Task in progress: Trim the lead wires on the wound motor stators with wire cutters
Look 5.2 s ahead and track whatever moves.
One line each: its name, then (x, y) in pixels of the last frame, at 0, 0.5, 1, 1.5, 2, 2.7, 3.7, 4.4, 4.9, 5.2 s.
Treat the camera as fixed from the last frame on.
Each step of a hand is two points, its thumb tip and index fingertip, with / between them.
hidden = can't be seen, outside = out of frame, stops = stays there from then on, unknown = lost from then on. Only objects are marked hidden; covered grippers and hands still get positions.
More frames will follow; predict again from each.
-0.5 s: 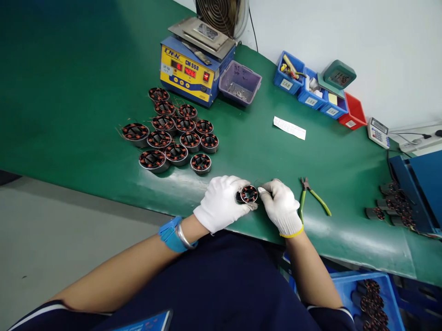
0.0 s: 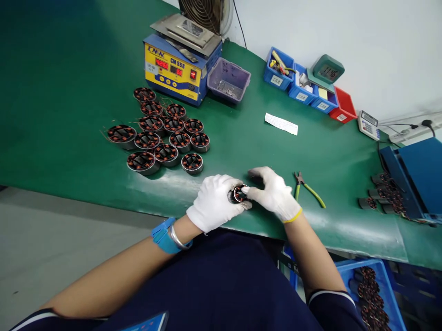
left hand: (249, 203)/(242, 188) (250, 205)/(243, 189) (227, 195)/(225, 196) (252, 198)/(253, 190) (246, 197)/(248, 190) (245, 199)/(248, 190) (248, 200)/(251, 194) stops
right hand: (249, 186)/(251, 176) (256, 202)/(259, 182) (254, 201)/(252, 200) (259, 200)/(255, 202) (253, 194)/(251, 201) (252, 193)/(252, 198) (256, 195)/(258, 202) (258, 196)/(257, 199) (260, 198)/(259, 203) (265, 191)/(258, 192)

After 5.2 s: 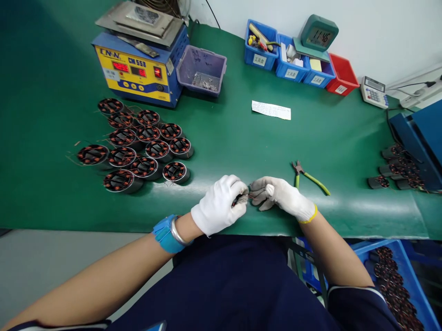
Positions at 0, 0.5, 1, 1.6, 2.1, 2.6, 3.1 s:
copper-wound motor stator: (238, 198) (237, 199) (239, 213) (245, 220) (243, 223) (240, 225) (237, 228)
left hand: (243, 199)/(244, 197) (241, 206)/(243, 194) (245, 214)/(245, 209) (235, 226)/(226, 221) unknown
right hand: (257, 191)/(252, 190) (241, 196)/(247, 204) (248, 213)/(249, 217) (259, 214)/(257, 221) unknown

